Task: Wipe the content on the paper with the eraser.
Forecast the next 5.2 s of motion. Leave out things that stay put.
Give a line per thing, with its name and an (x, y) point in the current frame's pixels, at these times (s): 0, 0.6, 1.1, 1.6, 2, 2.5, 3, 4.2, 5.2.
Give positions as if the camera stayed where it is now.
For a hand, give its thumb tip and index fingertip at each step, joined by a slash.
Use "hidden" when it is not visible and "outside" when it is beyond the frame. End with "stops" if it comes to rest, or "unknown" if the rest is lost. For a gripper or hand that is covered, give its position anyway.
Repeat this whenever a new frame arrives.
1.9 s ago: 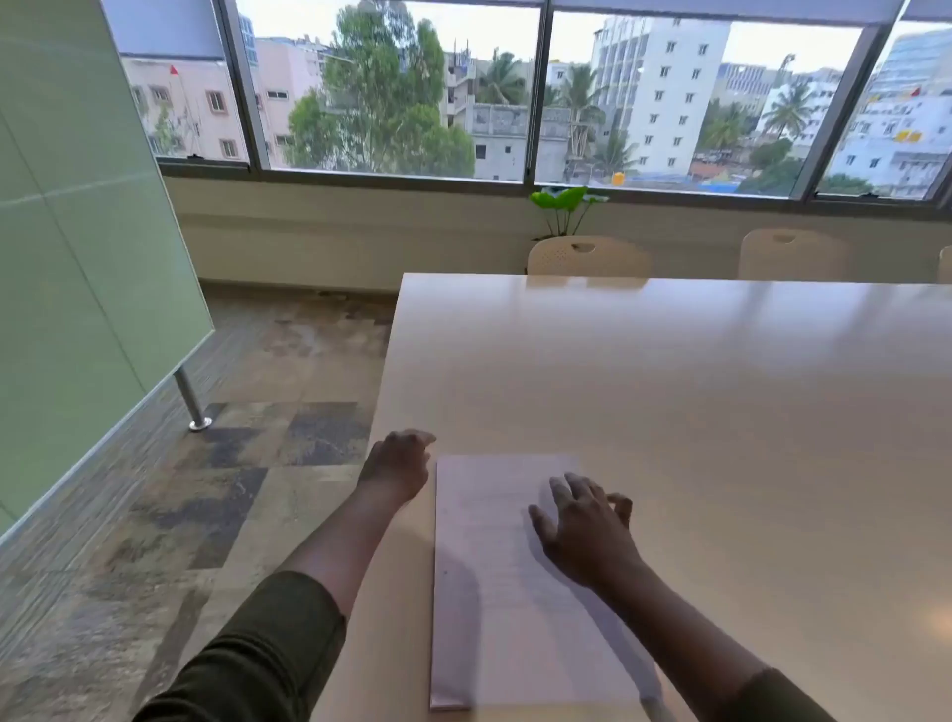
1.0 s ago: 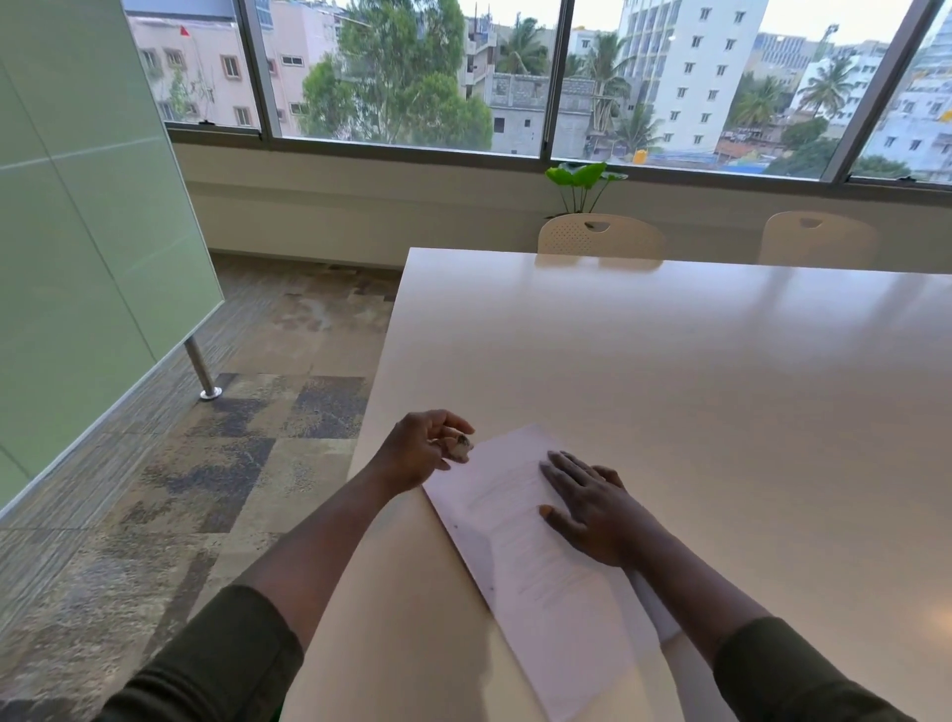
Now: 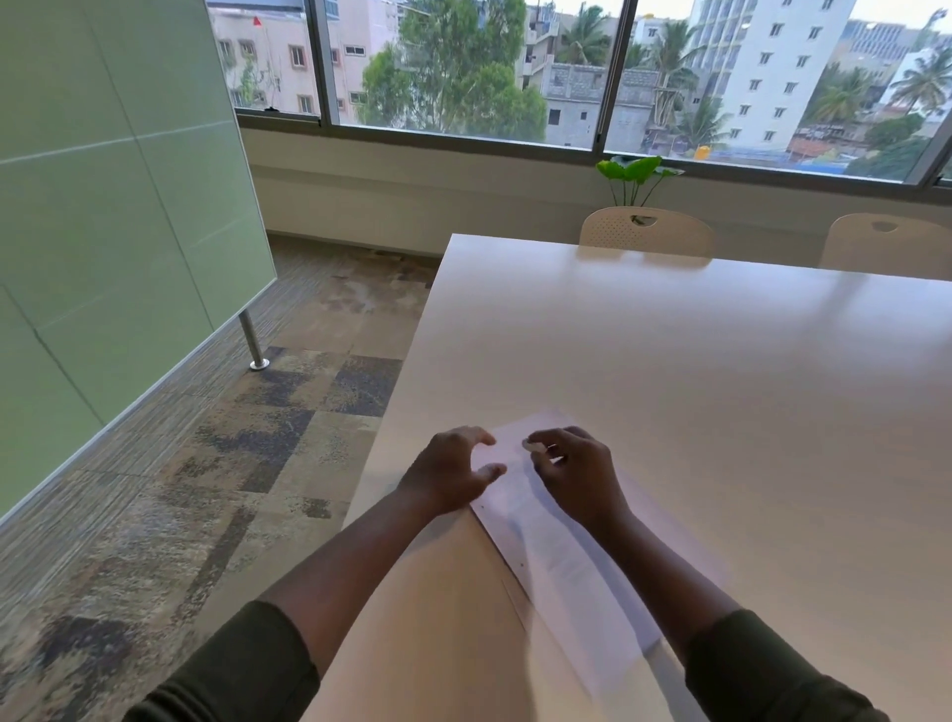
small white eraser: (534, 448) (523, 479) (532, 479) (518, 492) (549, 471) (509, 499) (567, 461) (555, 472) (588, 455)
left hand: (503, 463)/(490, 434) (491, 510)/(458, 439) stops
right hand: (537, 453)/(528, 441) (507, 473)/(493, 468) (519, 475)/(505, 468) (499, 484)/(483, 478) (536, 464)/(522, 460) (486, 489)/(475, 490) (555, 455)/(544, 456) (544, 464)/(529, 459) (581, 455)/(572, 457)

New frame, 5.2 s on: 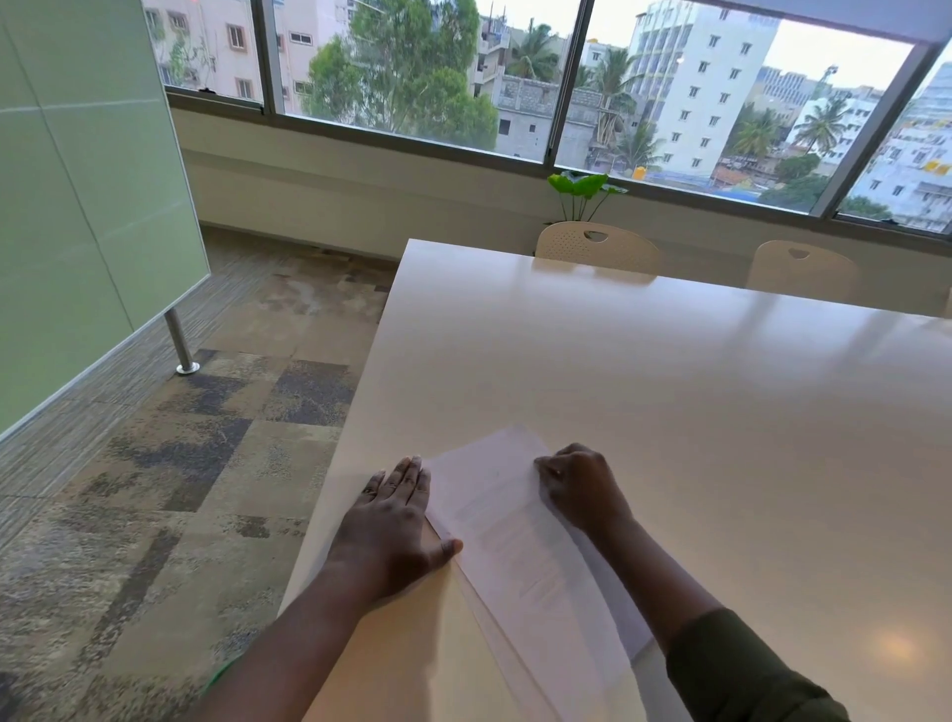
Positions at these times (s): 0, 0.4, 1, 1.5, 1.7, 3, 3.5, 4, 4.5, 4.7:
small white eraser: (556, 473) (555, 474) (558, 480) (537, 494) (558, 478) (513, 501) (510, 485) (476, 510) (485, 502) (508, 512)
right hand: (549, 473)/(540, 475) (549, 475)/(543, 482) (555, 481)/(543, 482) (528, 492)/(520, 499) (554, 480)/(545, 484) (506, 495)/(496, 502) (503, 478)/(489, 474) (463, 501)/(446, 498) (473, 491)/(459, 489) (487, 506)/(469, 500)

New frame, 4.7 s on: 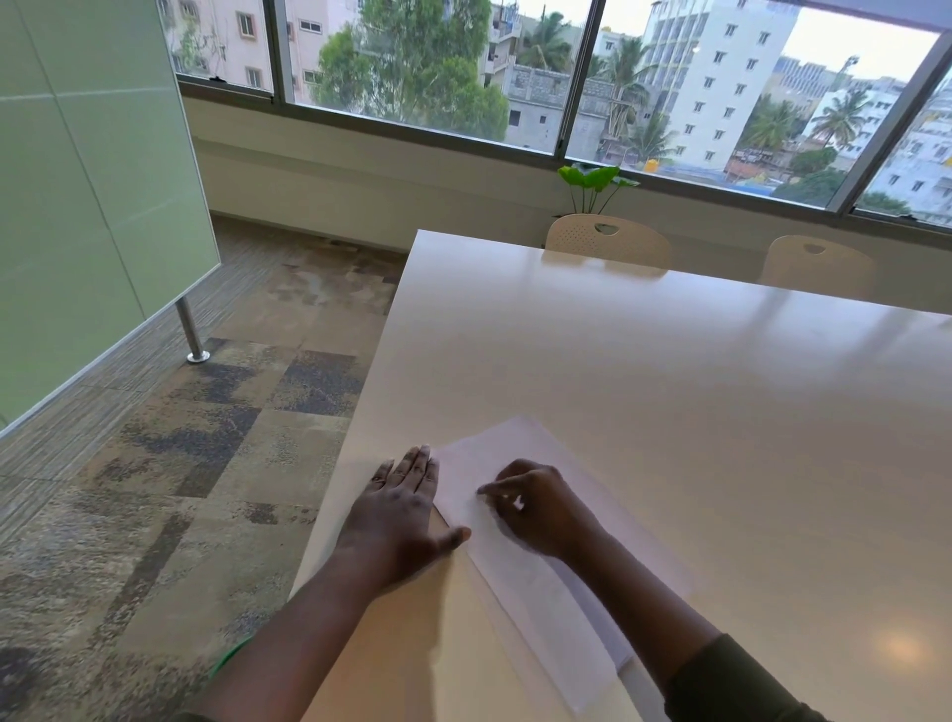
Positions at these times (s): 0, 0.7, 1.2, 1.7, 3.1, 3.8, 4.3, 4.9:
small white eraser: (515, 502) (533, 488) (520, 496) (538, 480) (493, 494) (506, 491) (484, 513) (495, 520)
right hand: (494, 495)/(476, 489) (518, 478)/(511, 484) (507, 489)/(491, 486) (540, 484)/(533, 494) (484, 488)/(465, 481) (496, 484)/(478, 477) (472, 506)/(458, 507) (479, 508)/(464, 506)

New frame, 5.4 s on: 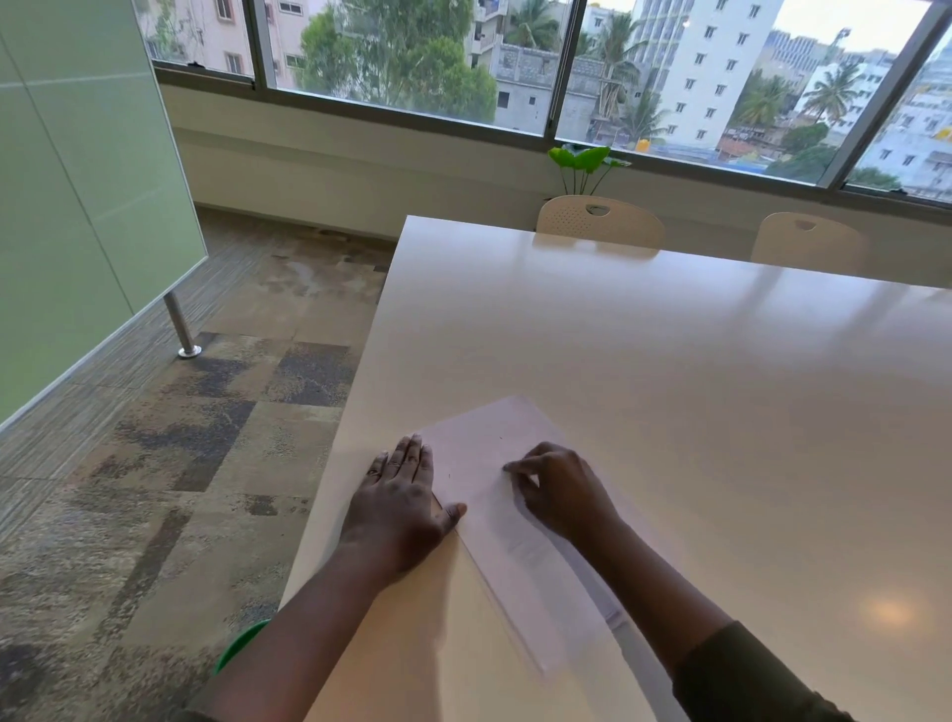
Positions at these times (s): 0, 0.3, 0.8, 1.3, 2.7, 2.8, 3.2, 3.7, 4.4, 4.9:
small white eraser: (530, 478) (521, 484) (559, 459) (500, 453) (560, 457) (554, 464) (557, 477) (574, 458) (559, 466) (517, 498)
right hand: (522, 473)/(505, 469) (513, 483)/(495, 477) (562, 463)/(555, 471) (499, 456)/(487, 464) (552, 458)/(540, 458) (549, 464)/(540, 471) (549, 480)/(536, 480) (579, 460)/(574, 470) (564, 471)/(561, 486) (513, 498)/(501, 504)

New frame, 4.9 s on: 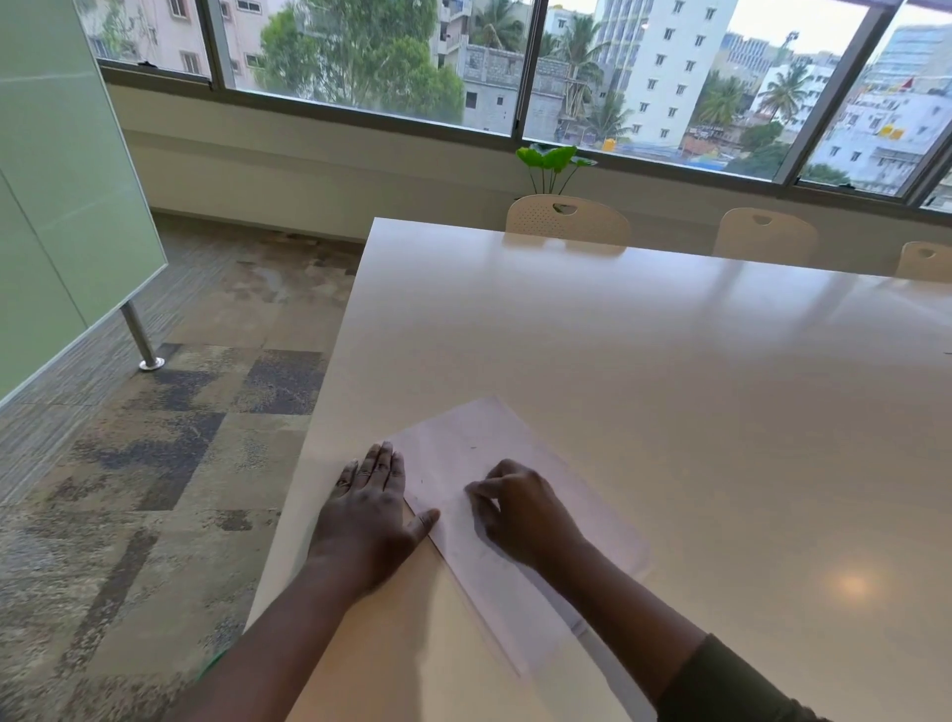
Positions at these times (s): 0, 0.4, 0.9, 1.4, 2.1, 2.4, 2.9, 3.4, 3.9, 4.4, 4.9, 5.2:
small white eraser: (489, 500) (498, 501) (508, 474) (476, 509) (498, 495) (492, 498) (480, 526) (515, 493) (504, 505) (509, 498) (525, 481) (532, 472)
left hand: (434, 505)/(393, 443) (433, 506)/(393, 442) (433, 507)/(393, 443) (435, 501)/(394, 441) (418, 495)/(393, 442) stops
right hand: (485, 501)/(474, 507) (492, 497)/(478, 502) (508, 474)/(497, 481) (464, 502)/(444, 499) (487, 491)/(469, 488) (481, 493)/(463, 491) (460, 520)/(443, 515) (506, 490)/(489, 487) (497, 500)/(481, 504) (495, 496)/(487, 501) (517, 479)/(511, 487) (522, 469)/(508, 450)

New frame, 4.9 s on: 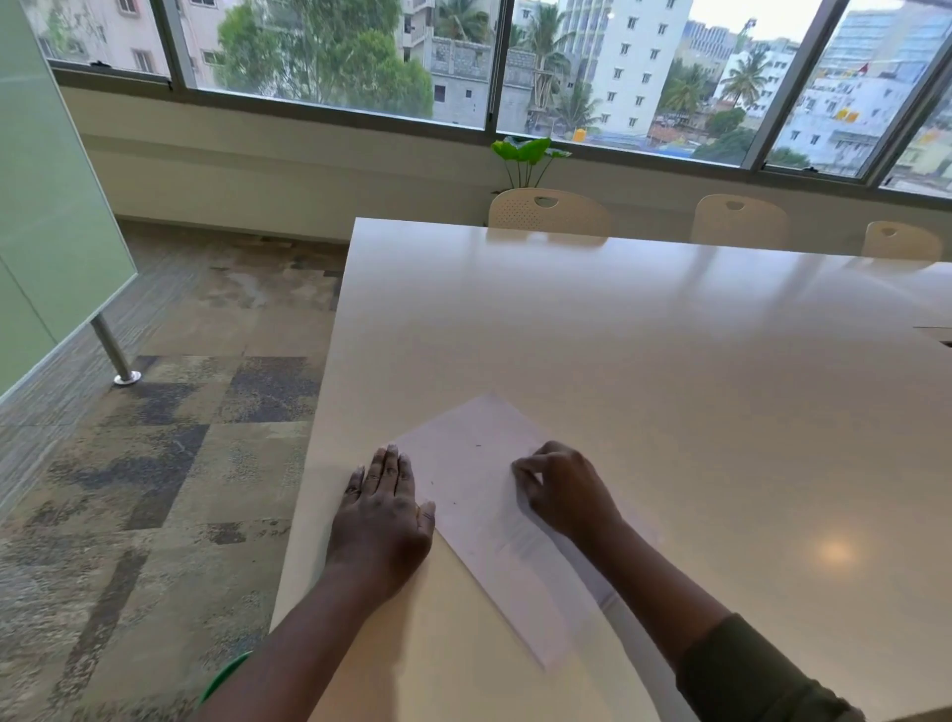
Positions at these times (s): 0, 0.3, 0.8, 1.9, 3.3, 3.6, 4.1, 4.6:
small white eraser: (534, 475) (540, 465) (533, 468) (547, 436) (549, 446) (556, 455) (541, 482) (545, 458)
left hand: (427, 496)/(399, 446) (430, 493)/(402, 443) (452, 502)/(407, 454) (450, 507)/(403, 452) stops
right hand: (525, 473)/(520, 481) (531, 463)/(514, 445) (524, 466)/(517, 457) (540, 433)/(527, 426) (543, 447)/(538, 452) (555, 454)/(551, 461) (539, 486)/(535, 494) (547, 464)/(544, 471)

